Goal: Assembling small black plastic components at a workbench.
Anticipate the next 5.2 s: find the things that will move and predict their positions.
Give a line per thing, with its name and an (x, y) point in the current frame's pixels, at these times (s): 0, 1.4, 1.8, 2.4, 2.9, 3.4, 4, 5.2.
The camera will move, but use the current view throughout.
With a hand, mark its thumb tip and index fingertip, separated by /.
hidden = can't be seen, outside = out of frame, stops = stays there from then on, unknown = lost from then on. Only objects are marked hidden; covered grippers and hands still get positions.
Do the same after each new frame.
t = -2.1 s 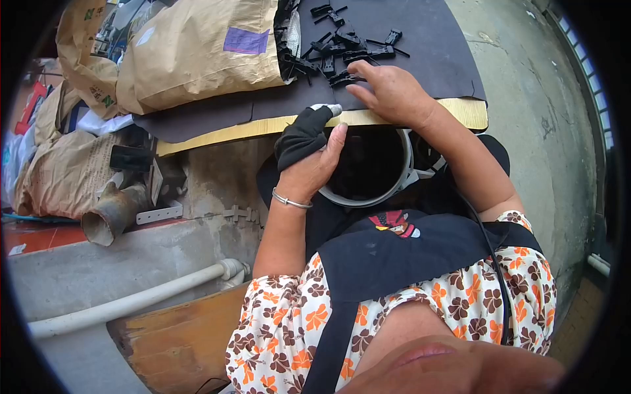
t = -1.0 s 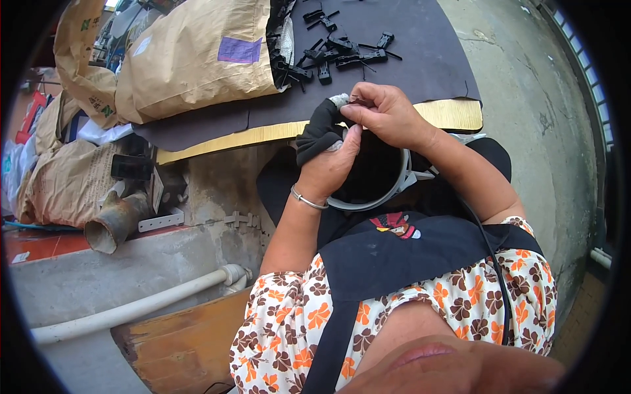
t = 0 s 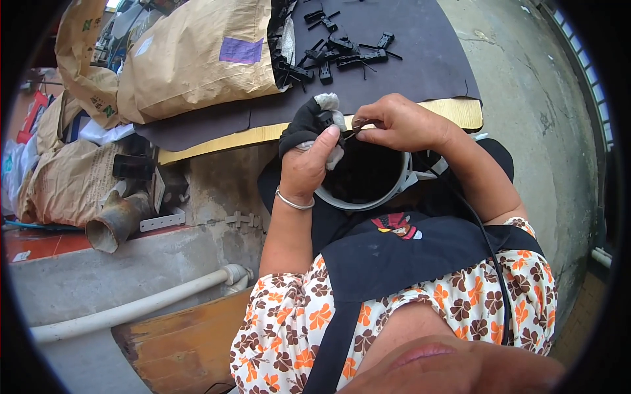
black plastic clip: (348, 62) (344, 71) (377, 120) (362, 118) (349, 117) (347, 118) (333, 115) hidden
left hand: (333, 126)/(330, 101) (339, 117)/(329, 98) (367, 154)/(371, 125) (372, 152)/(367, 125) (338, 115)/(344, 101) (352, 129)/(349, 104) (344, 123)/(337, 98) (350, 134)/(354, 132)
right hand: (364, 130)/(360, 121) (371, 72)/(376, 66) (369, 109)/(377, 120) (355, 99)/(362, 111) (351, 132)/(364, 124) (355, 124)/(366, 127) (354, 121)/(359, 119) (348, 127)/(359, 130)

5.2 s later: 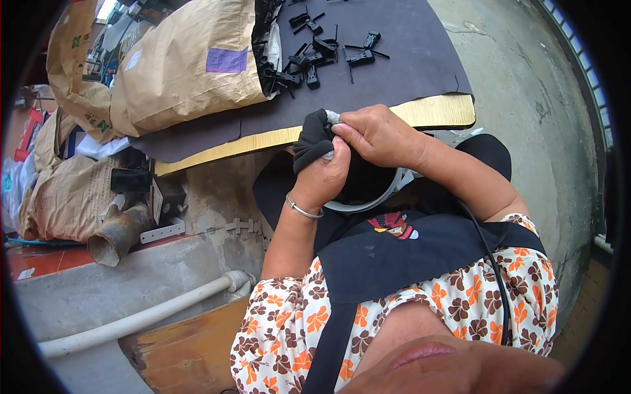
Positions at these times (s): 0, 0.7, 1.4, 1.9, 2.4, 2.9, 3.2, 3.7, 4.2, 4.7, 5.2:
black plastic clip: (360, 59) (358, 61) (416, 83) (348, 141) (346, 127) (329, 126) (320, 126) (342, 133) hidden hidden hidden
black plastic clip: hidden hidden hidden (360, 90) (360, 90) (360, 90) (360, 90) (360, 90) (360, 90) (359, 92) (379, 102)
left hand: (340, 137)/(344, 134) (308, 59)/(303, 48) (311, 58)/(310, 34) (339, 131)/(342, 111) (354, 136)/(349, 110) (352, 139)/(348, 116) (327, 131)/(327, 114) (353, 141)/(357, 132) (348, 148)/(351, 139) (345, 142)/(338, 128) (342, 134)/(338, 116)
right hand: (337, 130)/(349, 131) (369, 67)/(365, 50) (418, 84)/(425, 72) (365, 152)/(349, 131) (355, 121)/(368, 123) (348, 129)/(356, 134) (363, 141)/(359, 130) (354, 134)/(366, 132) (345, 138)/(353, 144) (365, 104)/(367, 91) (372, 107)/(373, 92)

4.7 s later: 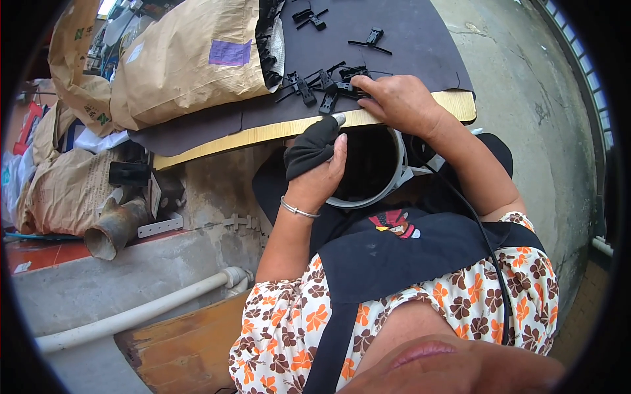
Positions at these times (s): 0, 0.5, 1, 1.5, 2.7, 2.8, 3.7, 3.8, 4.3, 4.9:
black plastic clip: (361, 87) (380, 97) (385, 70) (367, 135) (344, 126) (342, 126) hidden hidden hidden hidden
black plastic clip: (328, 102) (328, 102) (328, 102) (328, 102) (328, 102) (328, 102) (328, 102) (328, 102) (328, 102) (354, 116)
left hand: (345, 137)/(339, 123) (343, 128)/(339, 111) (323, 120)/(318, 102) (360, 145)/(356, 108) (350, 133)/(344, 110) (354, 129)/(344, 105) (348, 137)/(351, 127) (344, 140)/(347, 130) (332, 143)/(321, 126) (355, 133)/(350, 104)
right hand: (366, 100)/(368, 87) (373, 103)/(374, 88) (386, 86)/(401, 72) (374, 142)/(366, 124) (344, 123)/(354, 131) (348, 123)/(358, 129) (350, 130)/(363, 133) (342, 129)/(354, 133) (354, 93)/(363, 90) (350, 121)/(367, 115)

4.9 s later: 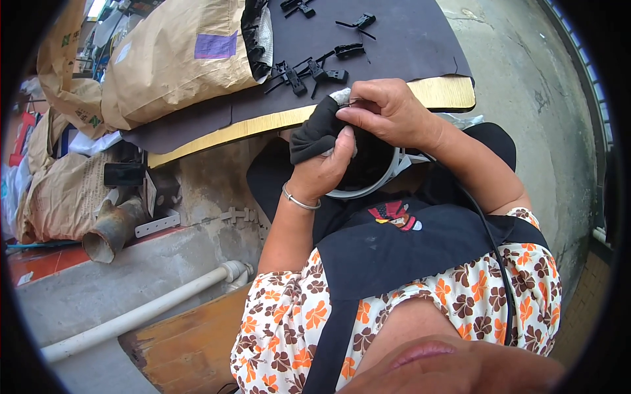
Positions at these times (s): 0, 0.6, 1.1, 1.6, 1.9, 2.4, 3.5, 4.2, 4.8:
black plastic clip: (344, 110) (324, 110) (309, 111) (333, 118) hidden hidden hidden hidden hidden
black plastic clip: (317, 70) (317, 70) (317, 70) (317, 70) (317, 70) (317, 70) (325, 105) (330, 112) (331, 118)
left hand: (349, 127)/(343, 98) (345, 122)/(341, 95) (319, 117)/(314, 93) (340, 128)/(343, 116) (329, 130)/(330, 116) (314, 133)/(319, 122) (295, 118)/(323, 110) (341, 125)/(340, 107) (340, 127)/(335, 104)
right hand: (343, 115)/(361, 108) (339, 115)/(348, 118) (359, 125)/(356, 115) (345, 121)/(353, 119) (325, 123)/(338, 124) (312, 123)/(322, 132) (348, 112)/(332, 88) (334, 121)/(346, 108) (336, 120)/(352, 121)

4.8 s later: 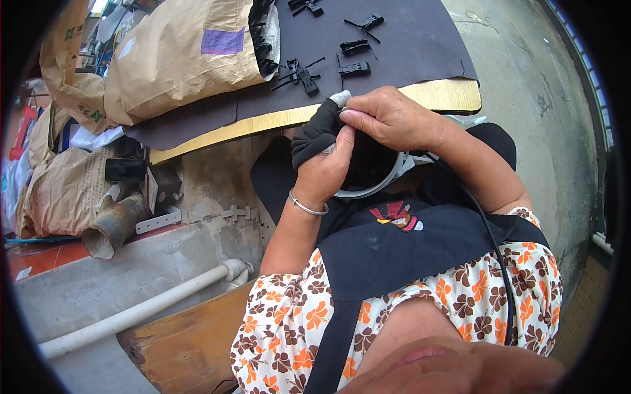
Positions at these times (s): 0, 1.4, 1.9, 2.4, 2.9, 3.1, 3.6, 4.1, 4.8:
black plastic clip: (356, 69) (356, 69) (353, 75) (346, 115) (342, 111) (335, 111) (316, 112) (337, 116) hidden
left hand: (348, 125)/(343, 102) (348, 128)/(352, 121) (324, 119)/(314, 102) (343, 111)/(343, 94) (351, 124)/(348, 105) (350, 122)/(345, 100) (329, 120)/(326, 97) (343, 126)/(348, 114) (324, 125)/(318, 106)
right hand: (345, 118)/(360, 119) (344, 122)/(356, 123) (362, 83)/(366, 68) (359, 130)/(344, 107) (351, 112)/(363, 115) (346, 113)/(355, 117) (364, 129)/(360, 123) (350, 116)/(360, 112) (350, 105)/(371, 115)

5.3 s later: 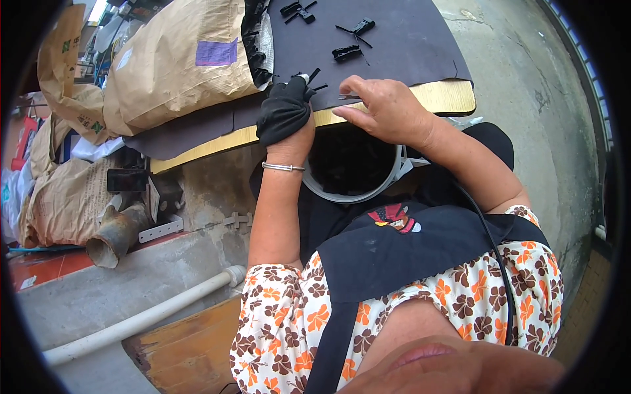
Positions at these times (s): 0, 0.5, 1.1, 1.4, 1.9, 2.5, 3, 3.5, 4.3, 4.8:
black plastic clip: (306, 91) (340, 99) (345, 150) (358, 136) (336, 124) (310, 123) (332, 128) hidden hidden hidden
black plastic clip: (287, 77) (287, 77) (287, 77) (287, 77) (287, 77) (287, 77) (287, 77) (287, 77) (308, 105) (318, 123)
left hand: (303, 94)/(305, 78) (342, 110)/(331, 90) (337, 134)/(358, 123) (353, 124)/(353, 103) (346, 133)/(339, 108) (327, 127)/(319, 105) (343, 135)/(346, 120) (335, 137)/(336, 126) (322, 106)/(306, 90) (329, 131)/(318, 101)
right hand: (341, 109)/(349, 91) (352, 106)/(338, 82) (375, 129)/(344, 124) (358, 143)/(351, 125) (344, 123)/(356, 123) (348, 126)/(355, 123) (347, 123)/(354, 121) (330, 131)/(343, 133) (344, 116)/(338, 111) (332, 113)/(344, 112)

